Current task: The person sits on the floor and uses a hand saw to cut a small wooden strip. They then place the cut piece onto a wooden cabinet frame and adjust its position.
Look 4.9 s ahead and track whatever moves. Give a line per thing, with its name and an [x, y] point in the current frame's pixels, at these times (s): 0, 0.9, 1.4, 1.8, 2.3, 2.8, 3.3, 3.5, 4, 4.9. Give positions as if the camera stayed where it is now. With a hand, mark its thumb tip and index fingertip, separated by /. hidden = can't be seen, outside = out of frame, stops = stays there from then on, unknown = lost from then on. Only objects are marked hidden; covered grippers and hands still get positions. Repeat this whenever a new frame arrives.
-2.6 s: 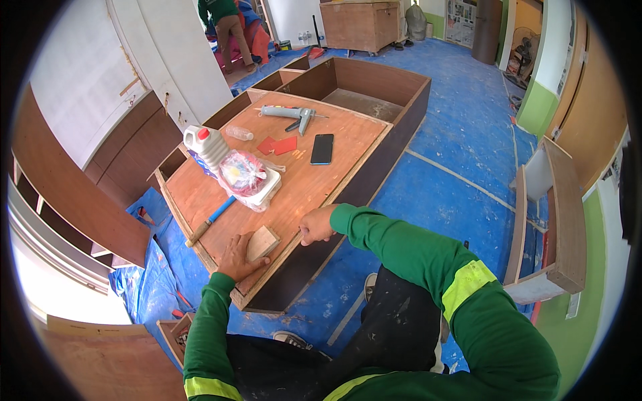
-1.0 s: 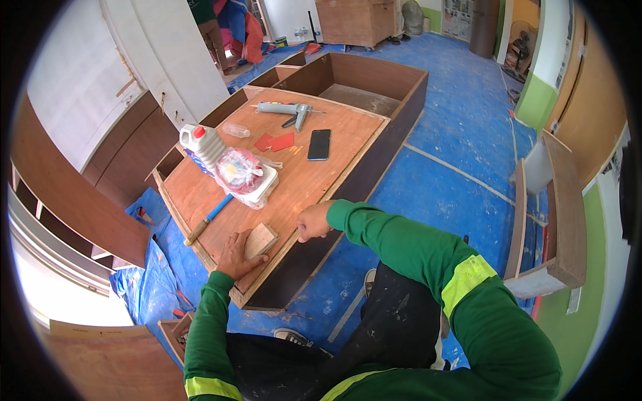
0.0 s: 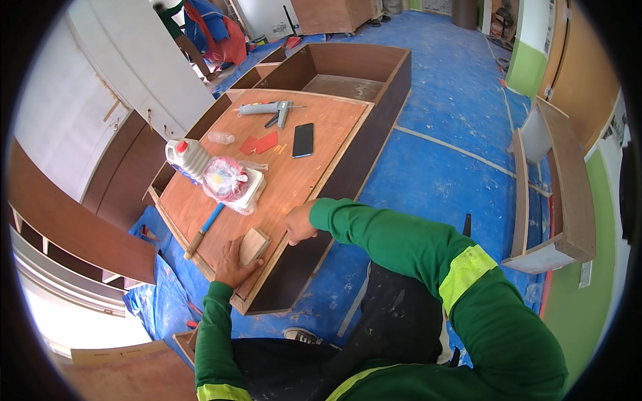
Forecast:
right hand: [294, 243]/[303, 236] [290, 244]/[301, 236] [292, 244]/[303, 236] [291, 243]/[303, 236] [292, 243]/[302, 235] [295, 243]/[302, 234] [295, 244]/[303, 236] [295, 244]/[304, 235] [296, 245]/[304, 236] [283, 243]/[289, 233]

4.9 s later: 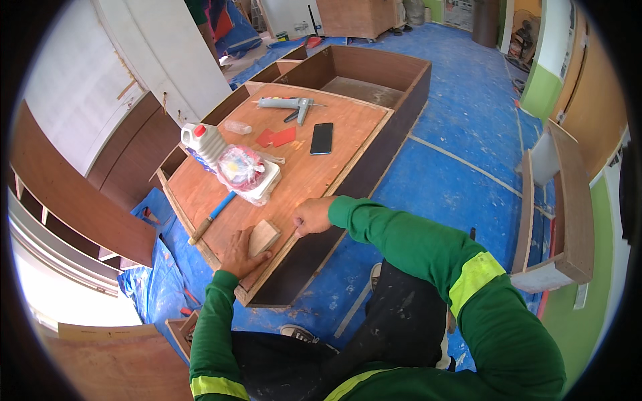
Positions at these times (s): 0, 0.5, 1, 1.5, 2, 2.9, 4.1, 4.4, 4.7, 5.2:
right hand: [293, 238]/[299, 229] outside/[94, 378] [133, 257]/[131, 55] unknown

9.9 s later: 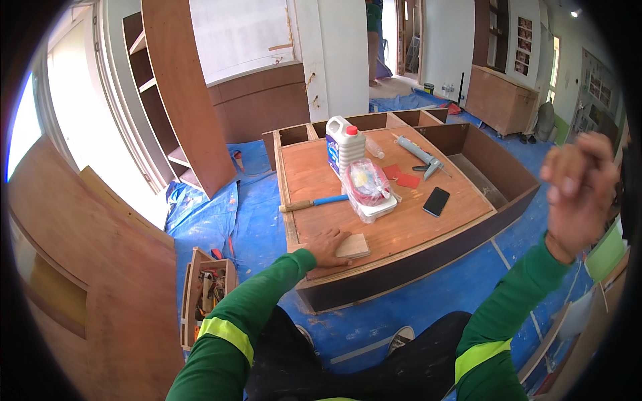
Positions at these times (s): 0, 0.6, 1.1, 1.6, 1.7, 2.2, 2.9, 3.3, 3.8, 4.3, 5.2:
left hand: [347, 263]/[345, 233] [350, 260]/[348, 232] [353, 260]/[351, 232] [354, 260]/[351, 230] [354, 259]/[351, 229] [352, 260]/[360, 241] [352, 259]/[351, 228] [346, 262]/[345, 229] [332, 265]/[328, 231] [333, 261]/[324, 229] [333, 262]/[323, 231]
right hand: [597, 168]/[567, 132] [386, 234]/[392, 221] [396, 226]/[397, 232] [396, 229]/[398, 230] [395, 231]/[398, 229] [393, 239]/[396, 228] [391, 241]/[396, 226] [393, 245]/[398, 240] [387, 244]/[393, 240] [396, 247]/[406, 245] [396, 247]/[405, 245]

